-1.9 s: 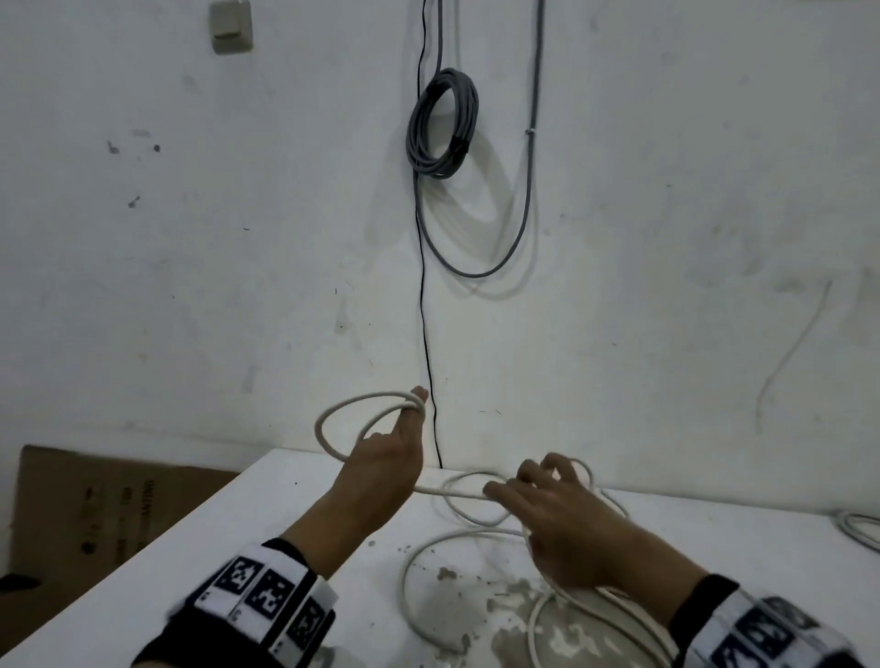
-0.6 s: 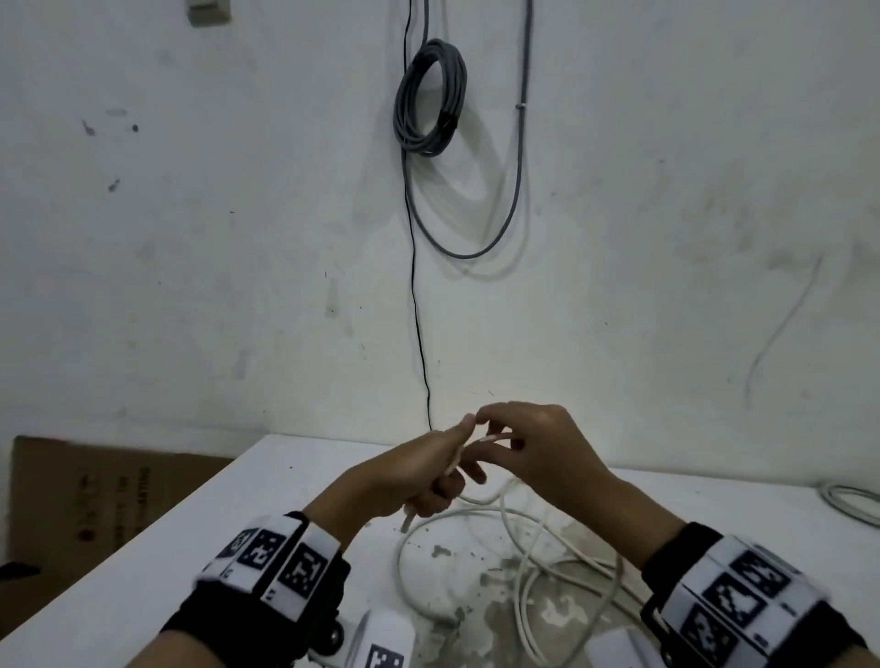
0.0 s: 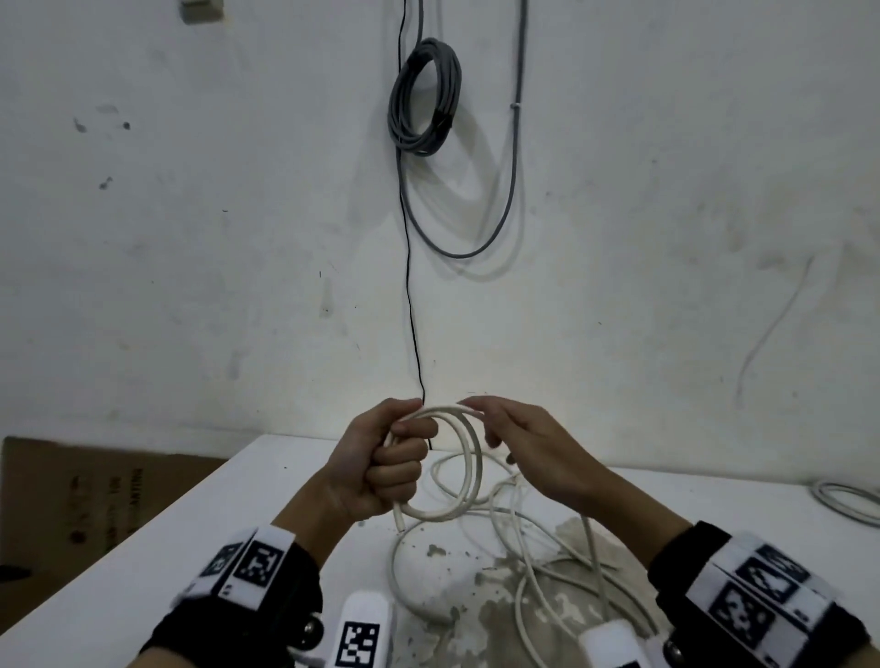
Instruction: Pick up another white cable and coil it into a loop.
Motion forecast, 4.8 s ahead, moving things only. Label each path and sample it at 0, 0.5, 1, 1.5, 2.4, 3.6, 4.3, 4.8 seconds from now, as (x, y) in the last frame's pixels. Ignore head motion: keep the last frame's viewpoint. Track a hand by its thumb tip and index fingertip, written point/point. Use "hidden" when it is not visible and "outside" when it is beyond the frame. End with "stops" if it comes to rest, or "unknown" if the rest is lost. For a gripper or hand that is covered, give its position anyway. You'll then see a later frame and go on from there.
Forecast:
long white cable: (440, 464) (446, 486) (446, 473) (458, 475) (493, 494) (388, 417) (436, 444) (451, 463)
left hand: (431, 410)/(411, 433) (457, 424)/(431, 448) (434, 430)/(436, 432) (432, 420)/(454, 429) (463, 420)/(492, 452) (440, 421)/(441, 428) (456, 435)/(441, 478) (418, 401)/(416, 432)
right hand: (480, 402)/(456, 416) (454, 430)/(442, 434) (476, 426)/(454, 437) (481, 413)/(463, 432) (485, 412)/(492, 451) (466, 477)/(454, 471) (516, 407)/(517, 404) (473, 412)/(457, 394)

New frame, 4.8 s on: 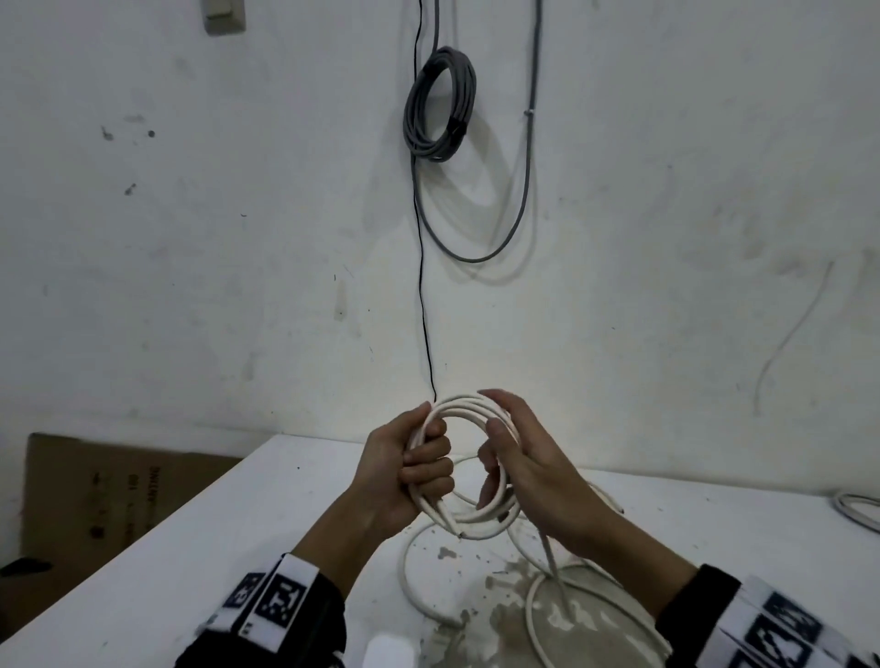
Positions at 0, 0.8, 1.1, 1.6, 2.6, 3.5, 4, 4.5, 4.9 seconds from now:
long white cable: (465, 466) (489, 489) (426, 414) (416, 409) (468, 469) (522, 568) (540, 559) (566, 526) (566, 555)
left hand: (432, 404)/(431, 434) (459, 402)/(466, 440) (374, 375)/(374, 397) (349, 369)/(363, 390) (387, 382)/(442, 417) (488, 406)/(493, 509) (567, 454)/(564, 497) (549, 468)/(545, 437) (572, 499)/(554, 492)
right hand: (486, 416)/(471, 398) (502, 420)/(479, 411) (527, 454)/(517, 402) (512, 478)/(504, 472) (514, 414)/(501, 414) (510, 484)/(490, 446) (576, 533)/(560, 506) (596, 482)/(604, 501) (581, 532)/(575, 488)

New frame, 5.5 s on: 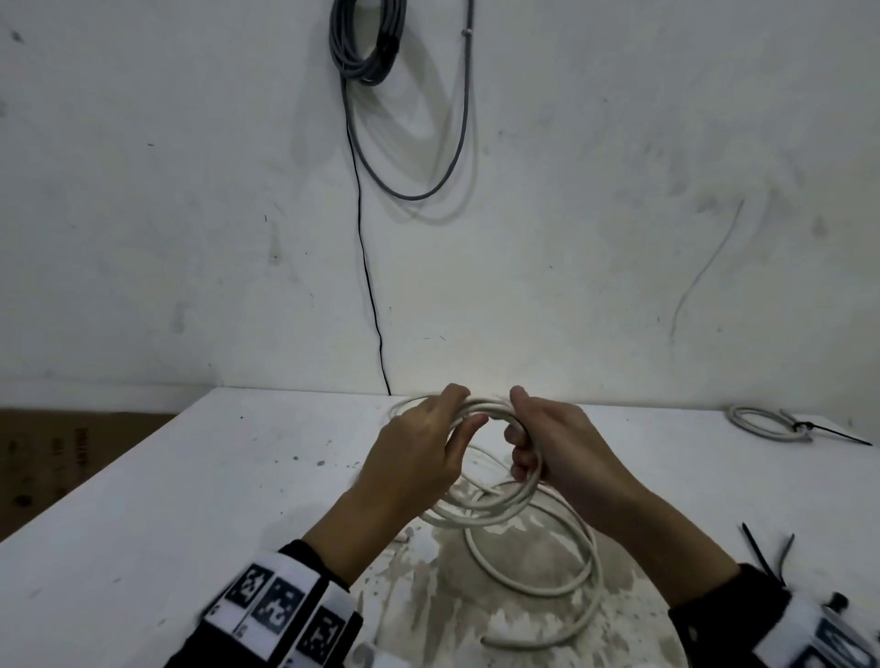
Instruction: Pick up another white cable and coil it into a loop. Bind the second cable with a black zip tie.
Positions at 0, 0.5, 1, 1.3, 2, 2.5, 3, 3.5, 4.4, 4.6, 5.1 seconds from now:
long white cable: (481, 463) (490, 451) (485, 454) (487, 463) (529, 515) (585, 571) (663, 613) (684, 638) (626, 577) (628, 568) (632, 612)
black zip tie: hidden hidden hidden hidden outside outside outside (870, 661) (682, 570) (675, 552) (669, 569)
left hand: (484, 416)/(469, 404) (419, 378)/(486, 415) (454, 389)/(435, 427) (455, 391)/(435, 434) (498, 452)/(515, 442) (551, 471)/(581, 486) (654, 536)/(671, 519) (666, 560)/(683, 551) (592, 502)/(607, 486) (590, 494)/(603, 473) (610, 522)/(615, 492)
right hand: (509, 392)/(501, 429) (530, 382)/(528, 424) (533, 380)/(512, 415) (518, 398)/(495, 387) (545, 463)/(528, 427) (596, 524)/(570, 484) (686, 552)/(662, 555) outside (627, 526)/(618, 472) (626, 505)/(613, 461) (616, 543)/(610, 511)

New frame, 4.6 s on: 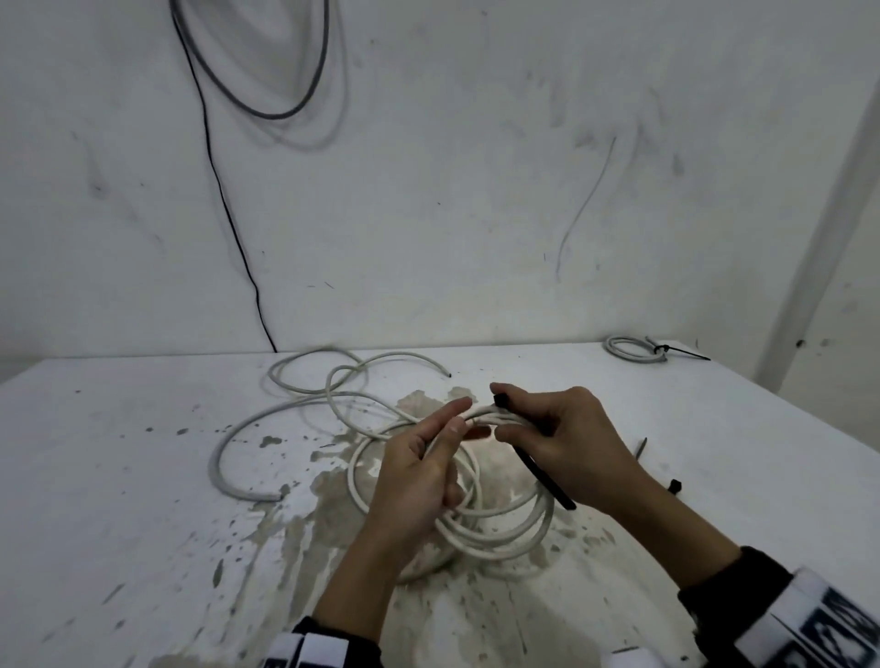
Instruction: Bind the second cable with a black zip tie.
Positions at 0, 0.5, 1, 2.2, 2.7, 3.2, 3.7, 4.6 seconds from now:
long white cable: (495, 486) (500, 526) (481, 519) (475, 520) (468, 517) (466, 533) (480, 556) (463, 492)
black zip tie: (531, 461) (525, 479) (465, 438) (456, 432) (465, 431) (480, 451) (498, 429) (433, 380)
left hand: (460, 421)/(474, 399) (482, 445)/(488, 417) (445, 430)/(452, 418) (430, 426)/(438, 409) (448, 431)/(449, 411) (467, 444)/(479, 419) (480, 461)/(506, 448) (422, 413)/(431, 398)
right hand: (495, 426)/(484, 386) (487, 465)/(478, 434) (484, 470)/(462, 439) (458, 435)/(464, 462) (467, 433)/(473, 468) (467, 414)/(463, 424) (497, 381)/(495, 385) (449, 436)/(438, 419)

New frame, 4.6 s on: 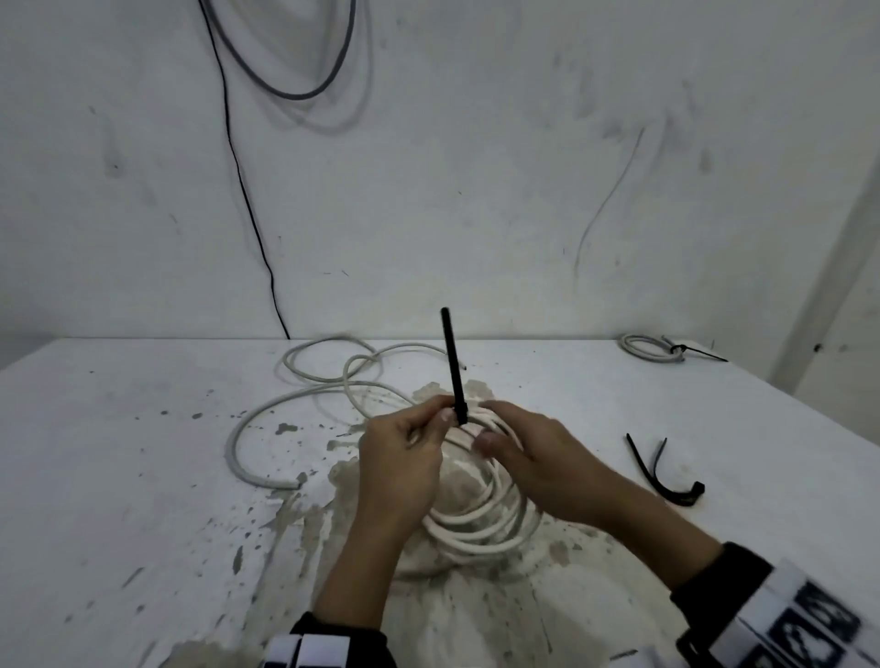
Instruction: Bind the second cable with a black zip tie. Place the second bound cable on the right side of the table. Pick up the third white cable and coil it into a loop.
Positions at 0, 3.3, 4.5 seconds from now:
long white cable: (480, 486) (636, 332) (636, 332)
black zip tie: (455, 372) (699, 344) hidden
short white cable: (282, 398) (282, 398) (252, 273)

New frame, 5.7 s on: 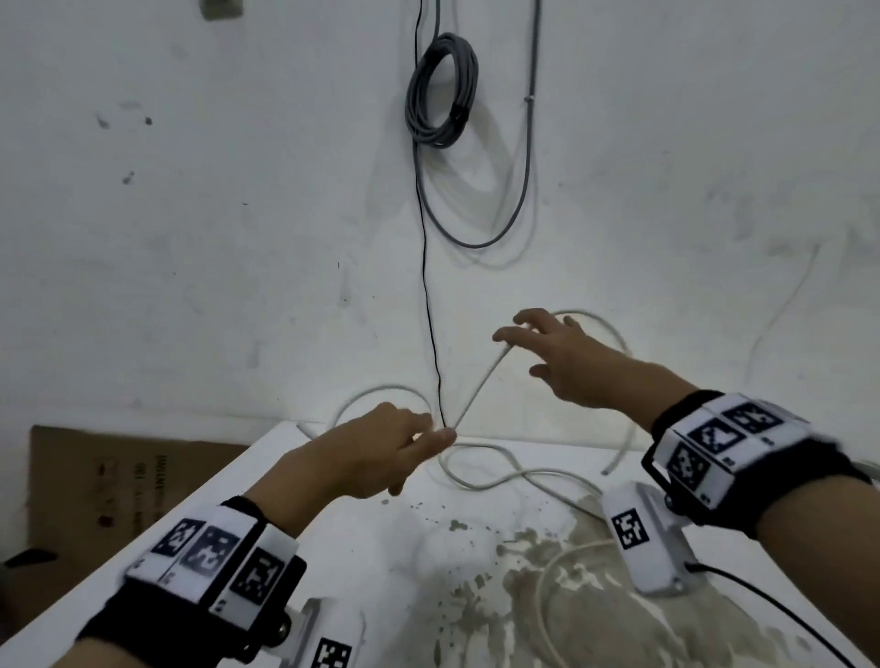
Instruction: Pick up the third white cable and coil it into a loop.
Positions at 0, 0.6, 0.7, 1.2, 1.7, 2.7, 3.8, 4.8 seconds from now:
short white cable: (467, 406) (438, 473) (441, 483) (450, 459) (464, 461) (429, 367) (417, 386) (462, 413)
left hand: (454, 426)/(412, 460) (427, 408)/(453, 431) (434, 418)/(462, 442) (442, 407)/(481, 429) (452, 399)/(456, 418) (389, 342)/(405, 331) (436, 422)/(438, 408) (429, 358)/(444, 378)
right hand: (534, 369)/(494, 334) (452, 420)/(436, 400) (461, 427)/(447, 415) (503, 404)/(487, 404) (500, 414)/(495, 442) (543, 456)/(529, 462) (522, 415)/(511, 414) (532, 431)/(525, 423)

